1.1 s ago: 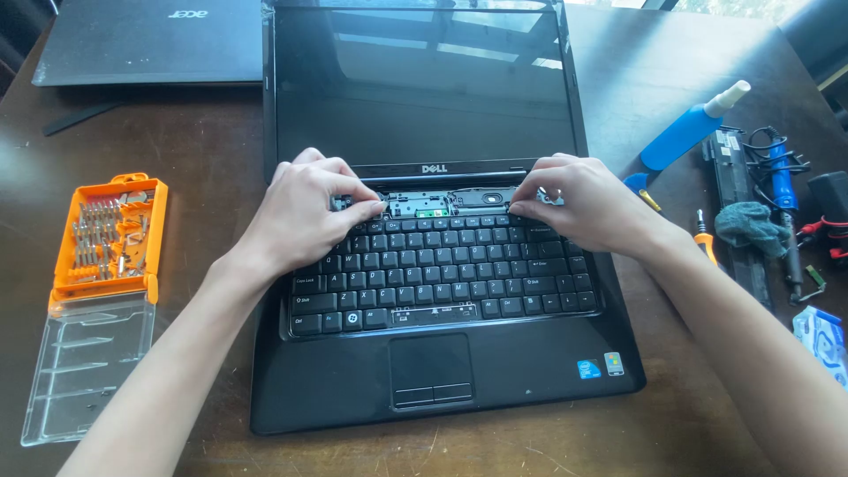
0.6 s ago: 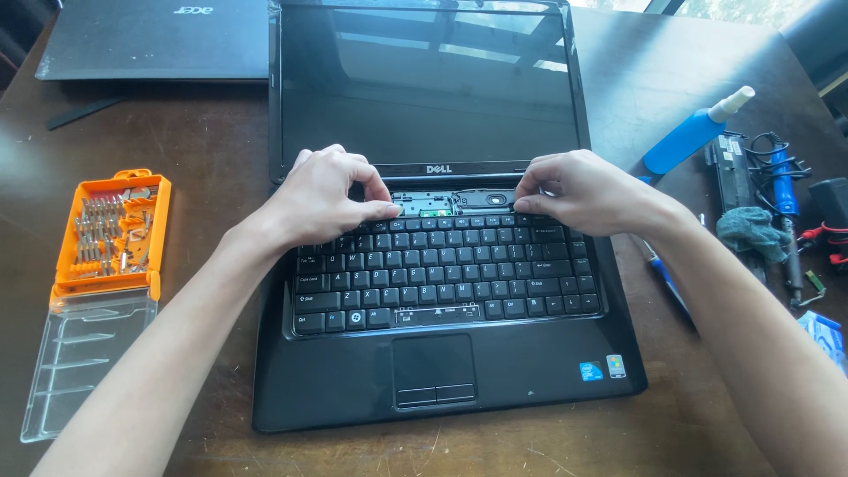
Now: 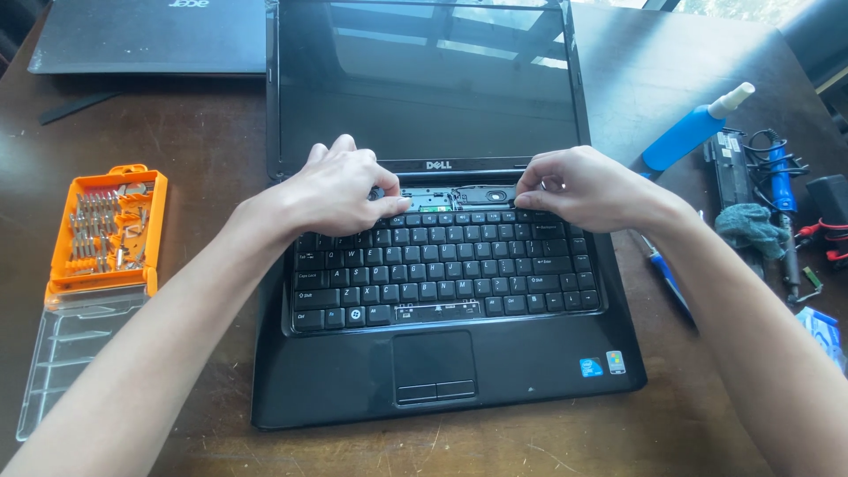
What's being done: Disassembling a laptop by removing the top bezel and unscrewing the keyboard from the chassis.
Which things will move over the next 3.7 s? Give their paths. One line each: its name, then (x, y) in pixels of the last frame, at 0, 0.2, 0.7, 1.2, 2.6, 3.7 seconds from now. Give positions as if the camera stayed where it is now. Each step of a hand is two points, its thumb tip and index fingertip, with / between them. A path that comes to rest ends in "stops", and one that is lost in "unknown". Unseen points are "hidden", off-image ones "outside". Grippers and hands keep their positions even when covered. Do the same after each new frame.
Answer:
black laptop keyboard: (447, 270) (446, 269) (444, 265) (443, 256) (701, 46) (654, 56)
left hand: (408, 202)/(389, 219) (407, 202)/(389, 214) (405, 195)/(393, 206) (402, 184)/(392, 201) (137, 275)/(63, 258) (312, 288)/(256, 227)
right hand: (518, 200)/(519, 205) (517, 203)/(516, 205) (518, 196)/(517, 202) (521, 186)/(521, 192) (761, 46)/(760, 62) (689, 205)/(702, 202)

